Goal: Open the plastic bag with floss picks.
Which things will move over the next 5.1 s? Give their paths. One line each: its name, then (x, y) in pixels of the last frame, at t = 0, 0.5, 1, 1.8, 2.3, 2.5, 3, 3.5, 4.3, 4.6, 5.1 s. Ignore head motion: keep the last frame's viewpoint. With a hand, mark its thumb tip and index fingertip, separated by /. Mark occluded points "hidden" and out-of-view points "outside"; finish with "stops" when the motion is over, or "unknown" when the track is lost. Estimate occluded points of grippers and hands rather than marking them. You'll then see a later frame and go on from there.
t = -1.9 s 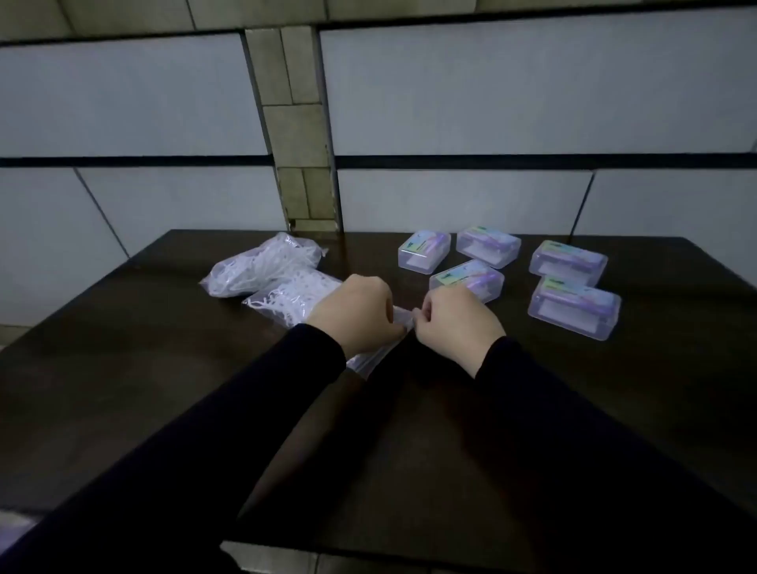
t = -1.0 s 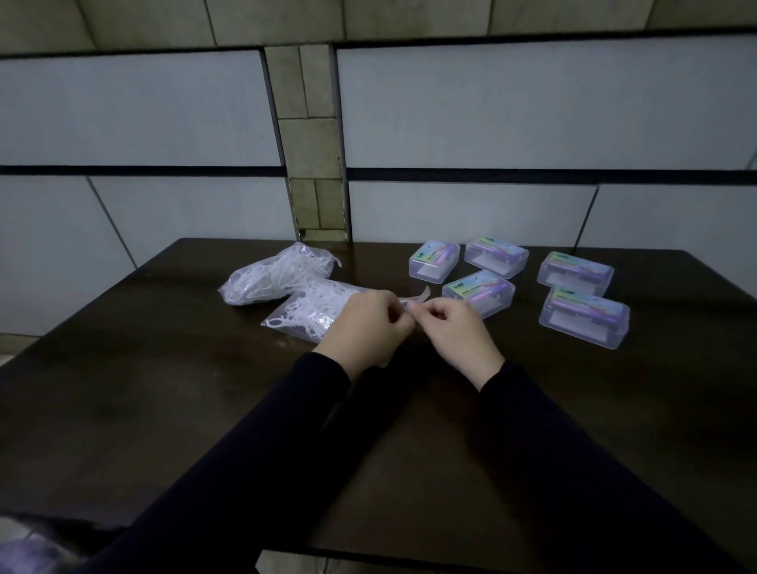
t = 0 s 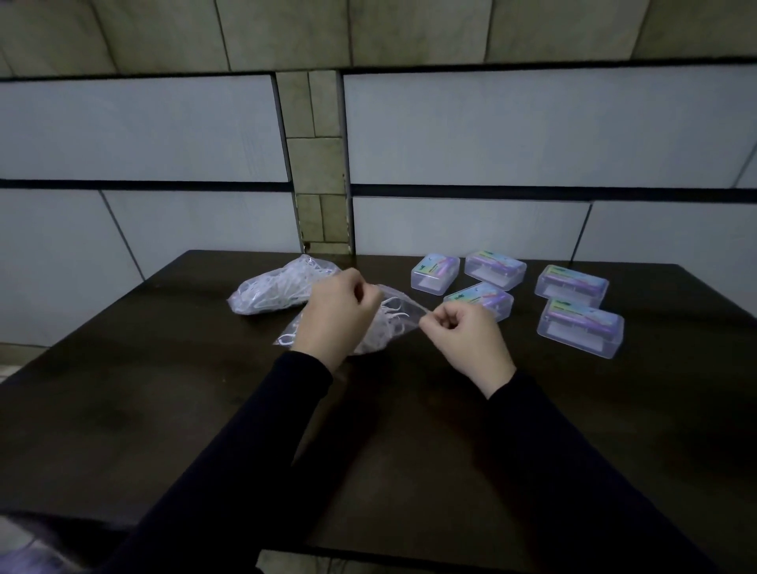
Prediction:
clear plastic zip bag: (373, 322) (374, 337) (386, 331) (373, 327) (357, 331) (358, 330) (360, 343) (352, 338) (349, 337) (350, 333) (347, 329)
pile of white floss picks: (376, 327) (374, 341) (383, 337) (373, 332) (362, 344) (362, 344) (368, 351) (360, 346) (356, 345) (360, 343) (367, 344)
left hand: (371, 280)/(372, 294) (375, 284)/(365, 299) (336, 310)/(311, 324) (310, 264)/(310, 268) (305, 241)/(302, 242) (307, 245)/(304, 244) (307, 281)/(331, 266) (314, 306)/(325, 275) (314, 295)/(314, 289) (302, 295)/(305, 285) (293, 293)/(299, 284)
right hand: (421, 316)/(424, 331) (414, 318)/(417, 321) (452, 299)/(444, 313) (444, 334)/(440, 341) (418, 354)/(416, 354) (420, 344)/(417, 345) (421, 340)/(416, 344) (390, 352)/(381, 319) (376, 347)/(380, 327) (382, 349)/(398, 339) (379, 358)/(390, 308)

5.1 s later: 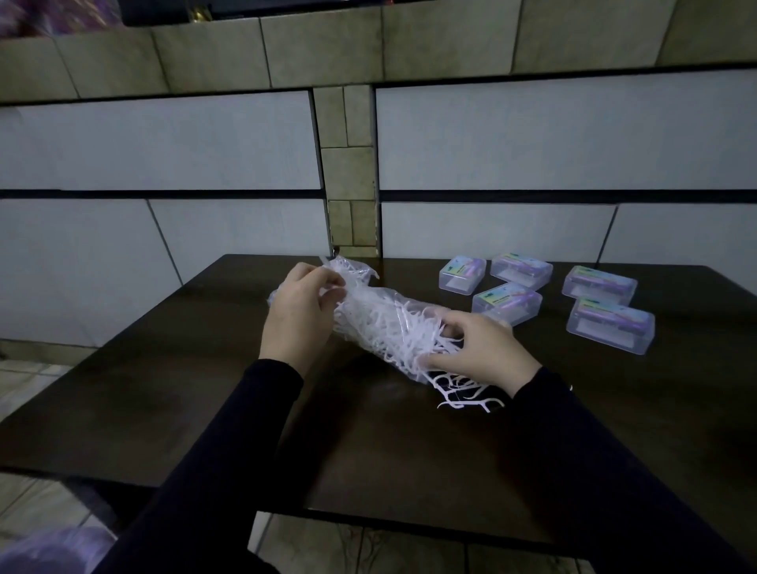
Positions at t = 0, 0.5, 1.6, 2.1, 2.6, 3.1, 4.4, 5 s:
clear plastic zip bag: (386, 324) (377, 326) (367, 321) (365, 325) (360, 321) (367, 308) (358, 325) (355, 326)
pile of white floss picks: (405, 338) (403, 343) (418, 369) (421, 376) (422, 374) (435, 384) (466, 363) (470, 356)
left hand: (337, 290)/(341, 282) (348, 292)/(352, 288) (329, 282)/(330, 279) (327, 287)/(331, 283) (323, 287)/(326, 282) (325, 280)/(331, 272) (330, 278)/(334, 269) (324, 281)/(327, 273)
right hand: (416, 352)/(424, 306) (398, 335)/(403, 312) (402, 328)/(400, 316) (388, 344)/(395, 326) (396, 327)/(387, 313) (398, 340)/(406, 334) (372, 352)/(368, 319) (371, 356)/(370, 341)

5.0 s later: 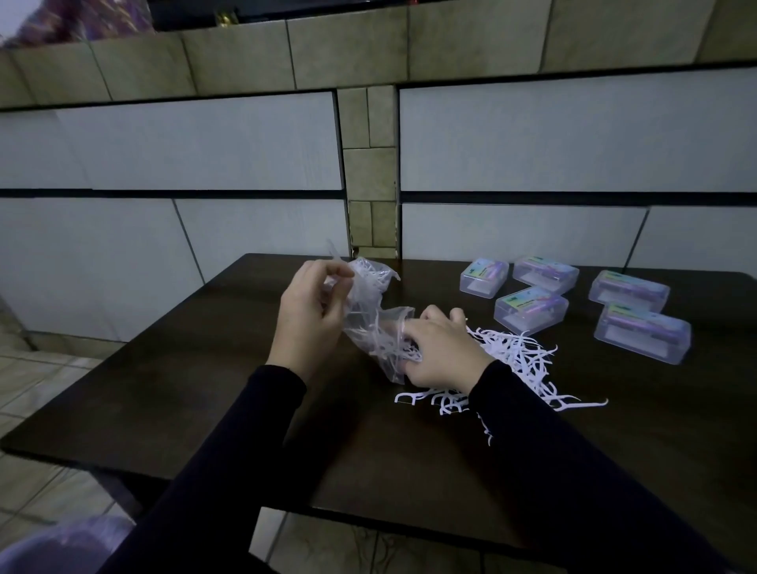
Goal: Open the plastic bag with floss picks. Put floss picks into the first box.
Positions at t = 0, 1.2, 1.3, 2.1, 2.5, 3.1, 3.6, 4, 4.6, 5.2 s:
clear plastic zip bag: (376, 328) (389, 292) (387, 295) (364, 324) (368, 329) (320, 327) stops
pile of white floss picks: (494, 361) (486, 395) stops
small clear plastic box with labeled lid: (531, 310) (531, 310) (531, 310) (531, 310) (531, 310) (531, 310) (534, 309) (551, 305) (554, 310) (552, 313)
left hand: (348, 281)/(351, 274) (356, 256)/(360, 241) (357, 262)/(360, 247) (362, 330)/(348, 294) (358, 329)/(370, 310) (408, 313)/(424, 293) (507, 312)/(506, 303) (549, 309)/(526, 303) (538, 322)/(557, 308) (549, 273)/(533, 269)
right hand: (392, 358)/(391, 343) (421, 318)/(421, 322) (423, 314)/(421, 318) (398, 335)/(399, 329) (404, 337)/(403, 340) (437, 315)/(435, 316) (543, 313)/(537, 287) (549, 318)/(554, 275) (547, 336)/(558, 292) (550, 342)/(558, 298)

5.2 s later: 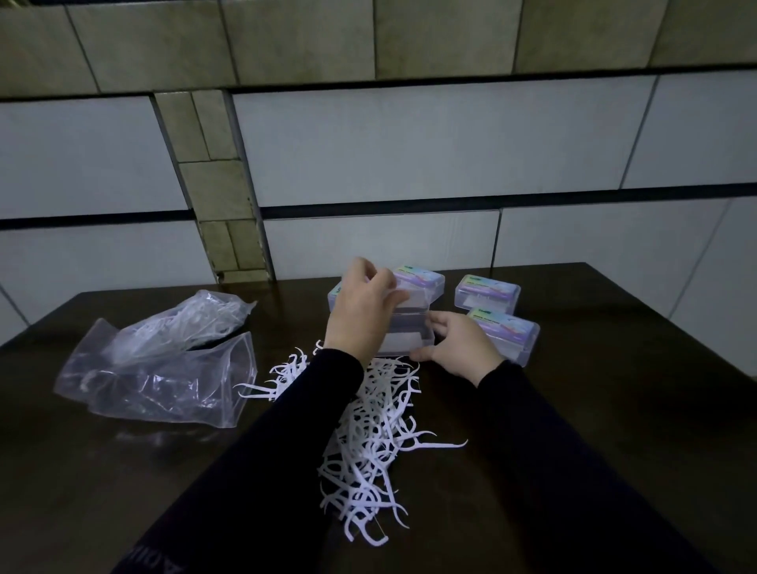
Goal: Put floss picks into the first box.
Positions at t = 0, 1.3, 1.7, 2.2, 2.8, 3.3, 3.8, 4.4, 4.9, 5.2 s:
pile of white floss picks: (367, 421) (359, 408) (361, 406) (360, 393) (364, 389) (365, 395) stops
small bunch of white floss picks: hidden hidden hidden hidden hidden (329, 354) (332, 325) (348, 304) (389, 299) (393, 313)
small bunch of white floss picks: hidden hidden hidden hidden hidden (386, 359) (400, 323) (400, 277) (404, 289) (407, 304)
left hand: (401, 288)/(388, 286) (343, 449)/(331, 379) (342, 412)/(337, 356) (336, 394)/(330, 357) (328, 373)/(322, 367) (318, 345)/(324, 347) (321, 315)/(315, 310) (348, 289)/(345, 287) (387, 287)/(389, 287) (393, 300)/(388, 301)
right hand: (409, 360)/(418, 311) (346, 426)/(398, 402) (358, 396)/(398, 374) (348, 405)/(403, 390) (383, 387)/(387, 392) (390, 353)/(392, 353) (405, 310)/(404, 302) (400, 283)/(394, 278) (406, 292)/(406, 286) (404, 307)/(412, 296)

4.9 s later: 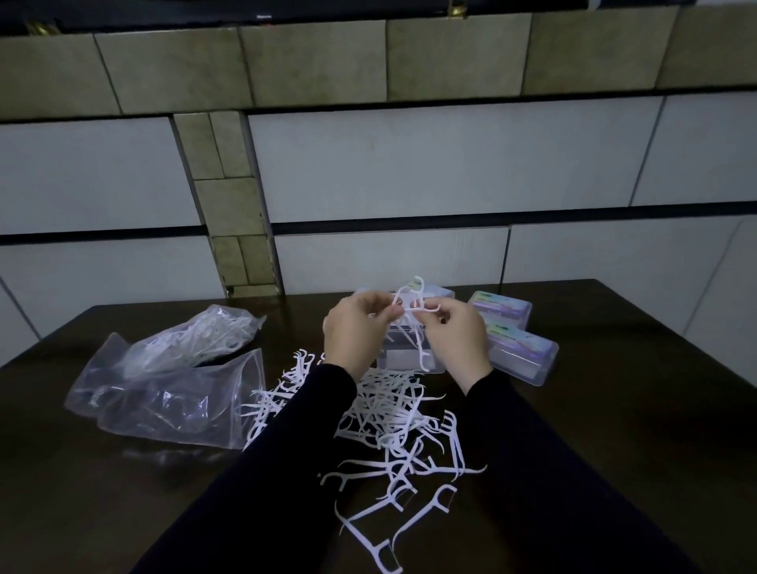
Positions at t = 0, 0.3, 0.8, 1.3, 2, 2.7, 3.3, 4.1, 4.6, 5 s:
small bunch of white floss picks: (402, 315) (405, 329) (406, 342) (403, 354) (403, 354) (403, 354) (403, 354) hidden hidden hidden
small bunch of white floss picks: (416, 305) (419, 320) (416, 335) (415, 340) (405, 355) (405, 355) (405, 355) hidden hidden hidden
few white floss picks: hidden hidden hidden hidden hidden (426, 367) (428, 363) (417, 336) stops
white floss pick: hidden hidden hidden hidden hidden (374, 369) (371, 333) (378, 298) (406, 314) (405, 323)
left hand: (399, 303)/(402, 303) (405, 316)/(401, 317) (402, 328)/(411, 321) (396, 334)/(405, 338) (367, 371)/(376, 358) (372, 377)/(373, 364) (368, 344)/(364, 338) (369, 306)/(376, 318) (405, 312)/(392, 330) (403, 320)/(387, 331)
right hand: (418, 308)/(417, 302) (416, 323)/(424, 312) (420, 338)/(417, 335) (421, 331)/(415, 330) (401, 396)/(385, 381) (409, 426)/(403, 378) (407, 383)/(423, 373) (417, 329)/(431, 334) (412, 324)/(424, 328) (403, 338)/(410, 308)

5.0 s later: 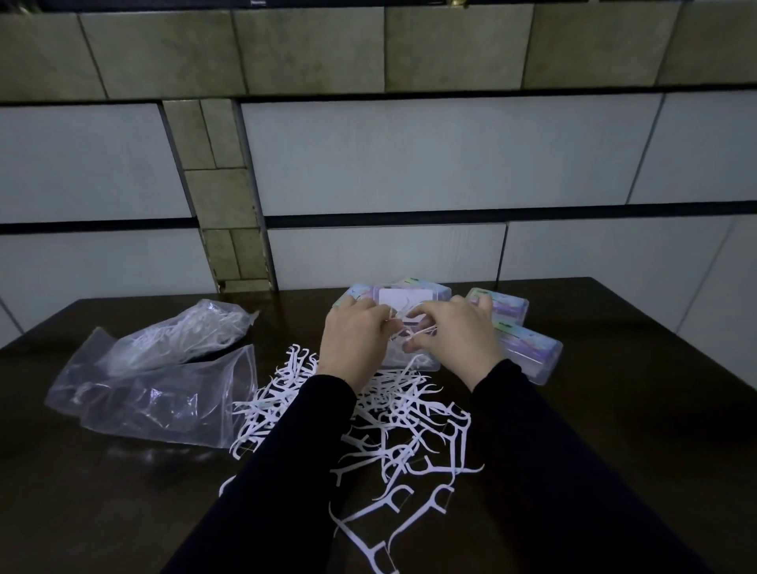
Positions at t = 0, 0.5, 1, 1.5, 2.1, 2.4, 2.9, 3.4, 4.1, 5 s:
few white floss picks: (412, 327) (413, 331) (413, 338) (404, 340) (406, 341) (409, 341) (413, 348) (418, 349) hidden (406, 352)
left hand: (398, 316)/(381, 328) (409, 327)/(401, 305) (390, 333)/(376, 347) (353, 322)/(363, 325) (359, 315)/(363, 314) (378, 315)/(380, 317) (405, 340)/(402, 336) (413, 319)/(410, 319) (431, 328)/(423, 332) (387, 317)/(384, 317)
right hand: (397, 335)/(405, 304) (428, 326)/(428, 316) (435, 329)/(435, 327) (433, 335)/(432, 326) (408, 356)/(433, 293) (418, 350)/(442, 282) (419, 362)/(442, 288) (414, 362)/(445, 291) (416, 363)/(431, 320) (415, 363)/(434, 317)

